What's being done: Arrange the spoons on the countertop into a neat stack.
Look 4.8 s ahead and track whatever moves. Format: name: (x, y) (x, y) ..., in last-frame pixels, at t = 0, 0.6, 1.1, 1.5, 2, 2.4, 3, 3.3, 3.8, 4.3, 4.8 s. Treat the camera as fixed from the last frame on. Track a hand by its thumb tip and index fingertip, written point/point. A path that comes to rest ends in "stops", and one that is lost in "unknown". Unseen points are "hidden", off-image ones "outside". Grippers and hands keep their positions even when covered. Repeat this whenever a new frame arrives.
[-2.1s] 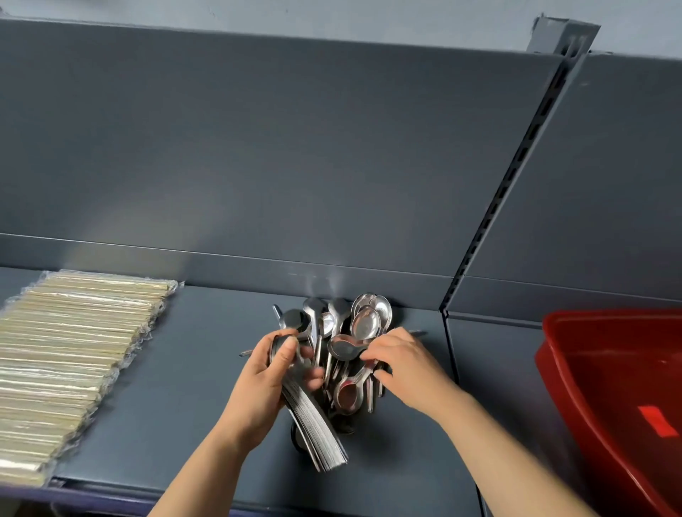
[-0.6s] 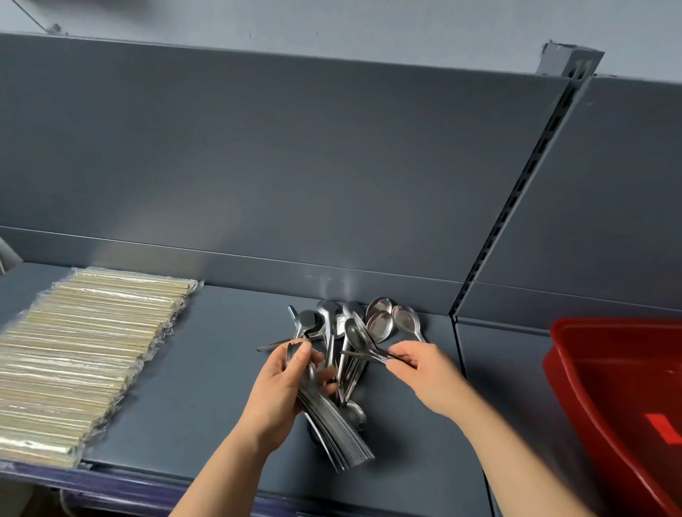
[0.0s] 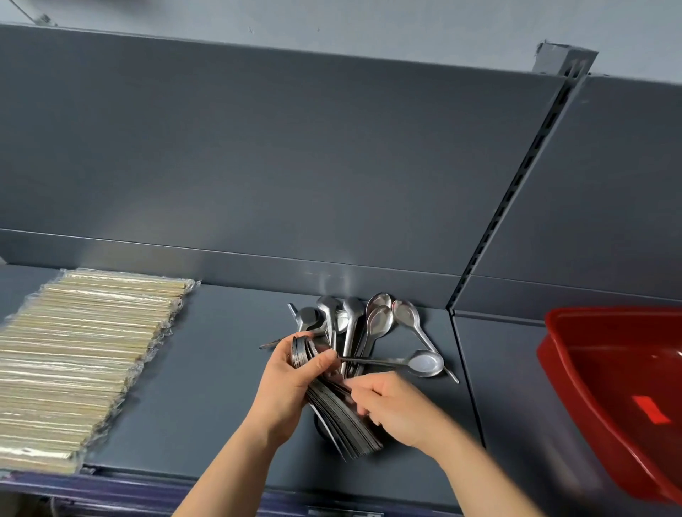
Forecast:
stack of nested steel spoons: (330, 403) (317, 408) (363, 401) (340, 387) (323, 382) (314, 381) (310, 373) (339, 366) (363, 389) (371, 385) (360, 398)
steel spoon: (396, 364) (386, 339) (384, 352) (358, 374) hidden hidden hidden hidden hidden hidden hidden
steel spoon: (422, 336) (422, 336) (422, 336) (422, 336) (418, 335) (381, 341) (395, 343) (401, 359) (398, 386) hidden hidden
small bunch of steel spoons: (369, 339) (369, 339) (369, 339) (369, 339) (369, 339) (369, 339) (389, 327) (390, 338) (391, 384) hidden hidden
left hand: (335, 354)/(323, 339) (316, 342)/(317, 347) (359, 337)/(366, 341) (339, 324)/(339, 325) (327, 331)/(324, 318) (322, 321)/(318, 314) (320, 320)/(315, 311) (347, 312)/(343, 309) (374, 348)/(368, 321) (359, 341)/(354, 317) (362, 344)/(343, 331)
right hand: (350, 388)/(348, 407) (396, 353)/(392, 354) (389, 357)/(383, 346) (408, 356)/(381, 335) (417, 339)/(423, 347) (367, 340)/(385, 343) (391, 342)/(405, 341) (386, 347)/(392, 354) (364, 363)/(381, 379) (378, 374)/(379, 398) (351, 376)/(350, 404)

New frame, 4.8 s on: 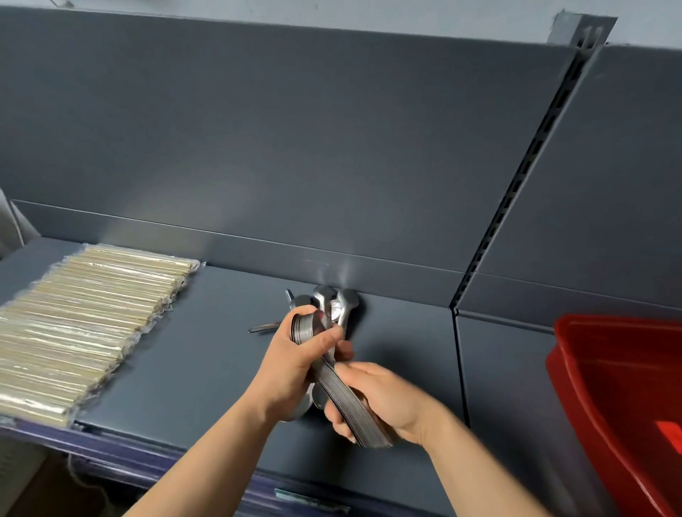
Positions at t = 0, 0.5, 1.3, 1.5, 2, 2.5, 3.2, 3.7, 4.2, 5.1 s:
stack of nested steel spoons: (337, 386) (247, 372) (243, 355) (227, 360) (227, 357) (257, 362) (264, 375) (271, 368) (257, 371) (250, 391)
steel spoon: (288, 326) (288, 326) (294, 321) (294, 322) (272, 319) (277, 347) (322, 337) (282, 356) hidden hidden
steel spoon: (303, 359) (303, 359) (303, 359) (303, 359) (303, 359) (303, 359) (303, 359) (307, 344) (349, 317) (235, 347)
left hand: (343, 332)/(328, 318) (283, 328)/(277, 316) (272, 324)/(265, 311) (257, 325)/(247, 313) (244, 306)/(244, 308) (268, 310)/(274, 308) (264, 316)/(268, 313) (262, 330)/(261, 312) (261, 317)/(259, 311) (267, 353)/(280, 321)
right hand: (330, 363)/(325, 391) (326, 331)/(344, 339) (288, 336)/(292, 340) (283, 333)/(294, 345) (268, 335)/(269, 342) (274, 338)/(263, 351) (363, 323)/(359, 331) (308, 356)/(311, 377) (382, 346)/(371, 352) (335, 323)/(345, 327)

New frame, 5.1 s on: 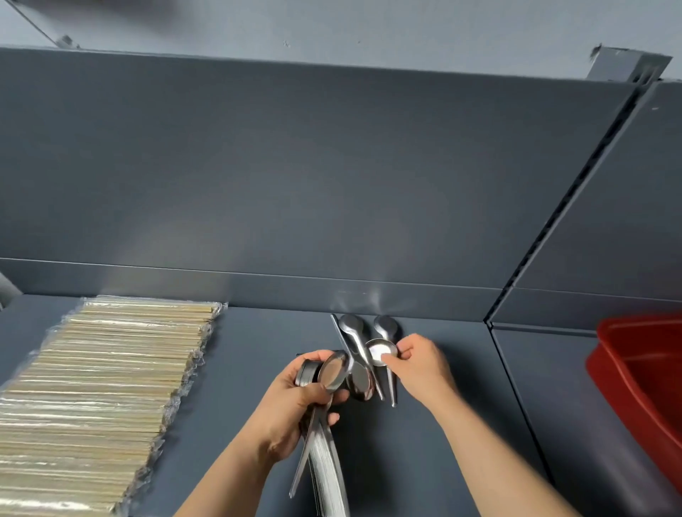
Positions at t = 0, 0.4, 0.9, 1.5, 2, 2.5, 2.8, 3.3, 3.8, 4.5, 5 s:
stack of nested steel spoons: (323, 448) (326, 428) (341, 409) (324, 420) (319, 424) (312, 419) (321, 412) (310, 412) (295, 415) (324, 410) (321, 421)
steel spoon: (363, 352) (363, 352) (363, 352) (363, 352) (370, 359) (358, 357) (320, 377) (301, 382) hidden hidden hidden
steel spoon: (389, 360) (389, 360) (389, 360) (388, 353) (379, 368) (368, 360) (332, 381) hidden hidden hidden hidden
steel spoon: (368, 355) (389, 324) (373, 352) (323, 397) hidden hidden hidden hidden hidden hidden hidden
steel spoon: (351, 357) (351, 357) (351, 357) (351, 357) (351, 357) (351, 357) (351, 357) (351, 357) (340, 355) (360, 340) (364, 363)
left hand: (331, 401)/(338, 365) (333, 362)/(332, 348) (362, 349)/(356, 342) (327, 376)/(328, 354) (320, 379)/(321, 354) (307, 379)/(309, 354) (316, 358)/(313, 349) (308, 356)/(300, 342) (289, 368)/(296, 345) (319, 352)/(324, 349) (323, 371)/(318, 354)
right hand: (384, 355)/(395, 358) (421, 298)/(418, 304) (382, 305)/(381, 303) (372, 347)/(395, 342) (373, 368)/(371, 361) (366, 367)/(378, 375) (337, 388)/(326, 380) (322, 383)/(305, 373) (343, 349)/(345, 341) (337, 354)/(336, 351) (373, 346)/(359, 361)

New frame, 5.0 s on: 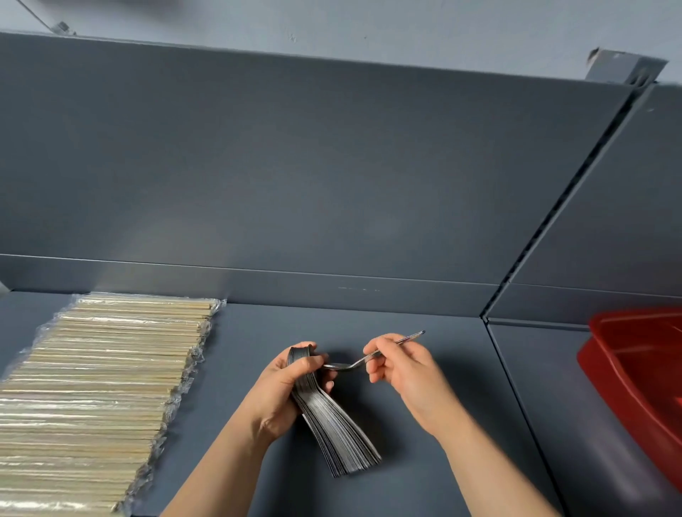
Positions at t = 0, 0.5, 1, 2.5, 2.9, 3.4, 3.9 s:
stack of nested steel spoons: (325, 416) (315, 409) (341, 412) (407, 467) (406, 462) stops
steel spoon: (368, 357) (348, 380) (356, 400) hidden hidden hidden hidden
left hand: (326, 366)/(321, 350) (314, 355)/(311, 342) (349, 358)/(346, 341) (410, 393)/(400, 377) (395, 394)/(380, 363) (385, 402)/(365, 372) (382, 403)/(359, 372)
right hand: (375, 341)/(363, 355) (375, 376)/(359, 378) (361, 422)/(355, 409) (408, 450)/(405, 431) (411, 446)/(408, 426) (424, 441)/(416, 435) (433, 438)/(423, 437)

